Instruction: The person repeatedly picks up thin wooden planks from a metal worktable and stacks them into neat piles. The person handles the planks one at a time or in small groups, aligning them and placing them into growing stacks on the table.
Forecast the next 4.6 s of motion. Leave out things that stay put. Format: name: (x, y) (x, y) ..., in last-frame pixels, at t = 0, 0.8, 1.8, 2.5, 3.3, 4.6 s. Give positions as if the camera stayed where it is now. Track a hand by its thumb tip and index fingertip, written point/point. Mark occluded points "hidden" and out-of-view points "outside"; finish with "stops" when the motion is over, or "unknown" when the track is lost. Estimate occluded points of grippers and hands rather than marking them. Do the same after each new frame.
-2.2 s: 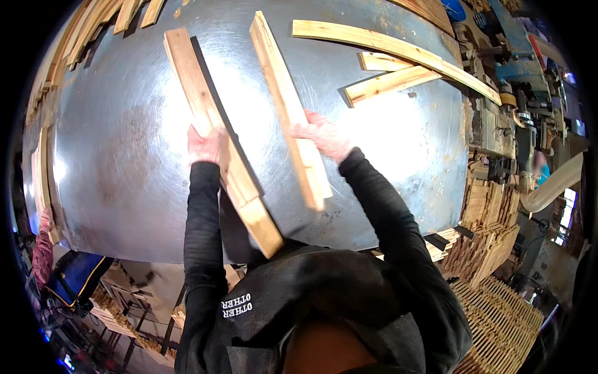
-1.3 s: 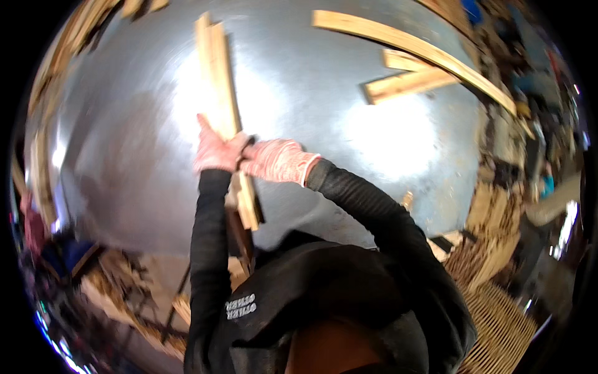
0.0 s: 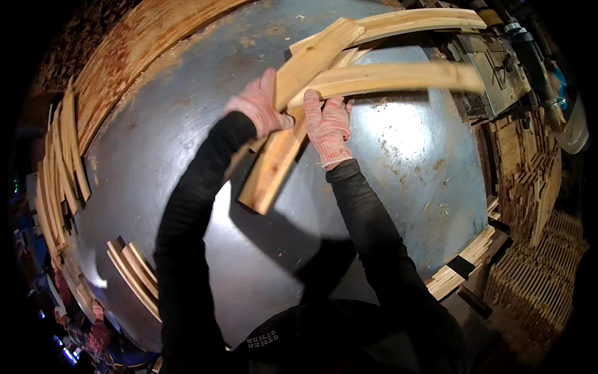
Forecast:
bundle of wooden planks: (136, 276) (136, 276) (136, 276) (136, 276) (168, 301) (123, 307)
bunch of knotty wooden planks: (294, 108) (281, 230) (250, 274) (227, 267) (200, 285) hidden
thin wooden plank: (272, 104) (272, 104) (272, 104) (252, 186) hidden hidden
thin wooden plank: (388, 79) (291, 252) hidden hidden hidden hidden
left hand: (286, 117)/(270, 78) (259, 195)/(227, 187) (265, 284)/(265, 270) (251, 303)/(226, 290) (211, 324)/(178, 326) (198, 269)/(148, 254)
right hand: (309, 96)/(333, 86) (286, 229)/(289, 211) (279, 299)/(279, 267) (284, 232)/(291, 194) (224, 313)/(219, 272) (208, 166)/(199, 153)

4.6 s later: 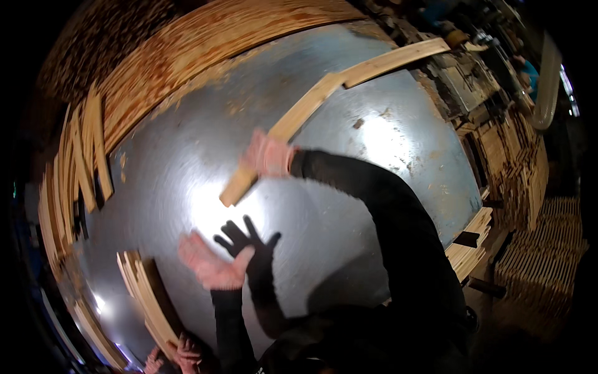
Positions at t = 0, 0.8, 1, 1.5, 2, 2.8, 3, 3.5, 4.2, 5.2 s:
stack of thin wooden planks: (280, 134) (300, 141) (291, 137) (276, 146) (278, 146) (278, 145) (274, 145) (273, 145) (271, 148) (272, 137)
thin wooden plank: (394, 60) (345, 117) hidden hidden hidden hidden hidden hidden hidden hidden
thin wooden plank: hidden (419, 55) (419, 55) (386, 75) hidden hidden hidden hidden hidden hidden
thin wooden plank: hidden hidden hidden hidden hidden (416, 50) (399, 55) (342, 123) hidden hidden
thin wooden plank: hidden hidden hidden hidden hidden hidden hidden (434, 51) (396, 56) hidden
left hand: (251, 255)/(201, 239) (299, 207)/(302, 212) (322, 212)/(299, 203) (301, 220)/(290, 214) (307, 216)/(286, 202) (316, 219)/(275, 208) (307, 225)/(270, 212) (307, 226)/(266, 207) (303, 227)/(261, 210) (313, 221)/(275, 198)
right hand: (258, 166)/(250, 155) (332, 120)/(341, 119) (331, 120)/(343, 116) (344, 93)/(351, 89) (382, 77)/(381, 75) (324, 148)/(322, 146) (386, 67)/(381, 70) (317, 150)/(319, 151) (376, 59)/(370, 65) (378, 50)/(371, 54)

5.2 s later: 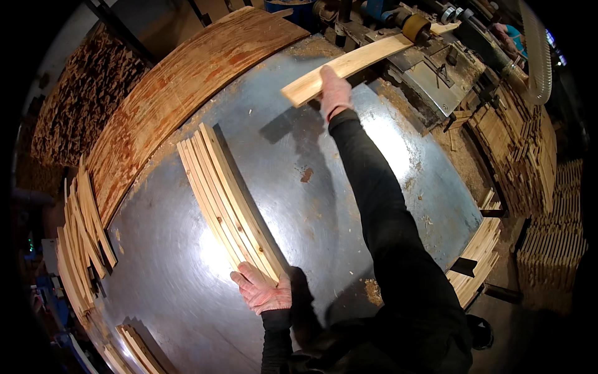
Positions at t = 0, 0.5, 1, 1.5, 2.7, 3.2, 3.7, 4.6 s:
stack of thin wooden planks: (227, 206) (210, 237) (215, 259) (180, 295) (180, 270) (189, 254) (190, 256) (186, 253)
thin wooden plank: (346, 65) (241, 203) hidden hidden hidden hidden hidden hidden
thin wooden plank: hidden hidden (375, 54) (345, 65) hidden hidden hidden hidden
thin wooden plank: hidden hidden hidden hidden (326, 80) (262, 151) hidden hidden
left hand: (282, 280)/(240, 265) (283, 273)/(241, 265) (260, 283)/(220, 271) (212, 329)/(196, 302) (244, 318)/(207, 312) (242, 317)/(202, 312) stops
right hand: (323, 70)/(320, 76) (267, 239)/(269, 229) (375, 113)/(361, 114) (341, 67)/(346, 57) (302, 131)/(298, 137) (260, 160)/(265, 160) (273, 165)/(276, 158) (320, 69)/(319, 65)

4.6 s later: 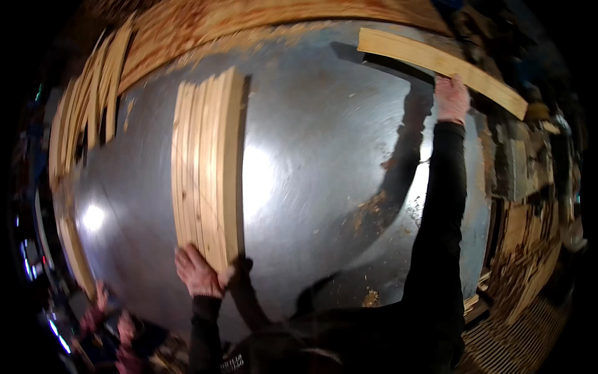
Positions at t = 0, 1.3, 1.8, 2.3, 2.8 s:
stack of thin wooden planks: (206, 173) (185, 212) (213, 296) stops
thin wooden plank: hidden (485, 103) (406, 94) (344, 132) (298, 198)
thin wooden plank: hidden hidden (514, 110) (514, 110) (339, 177)
left hand: (229, 263)/(185, 244) (175, 262)/(174, 252) (204, 231)/(186, 200) (284, 189)/(283, 167) (270, 198)/(295, 203)
right hand: (452, 78)/(452, 74) (210, 283)/(220, 244) (429, 82)/(420, 89) (442, 114)/(457, 105) (341, 163)/(337, 157)

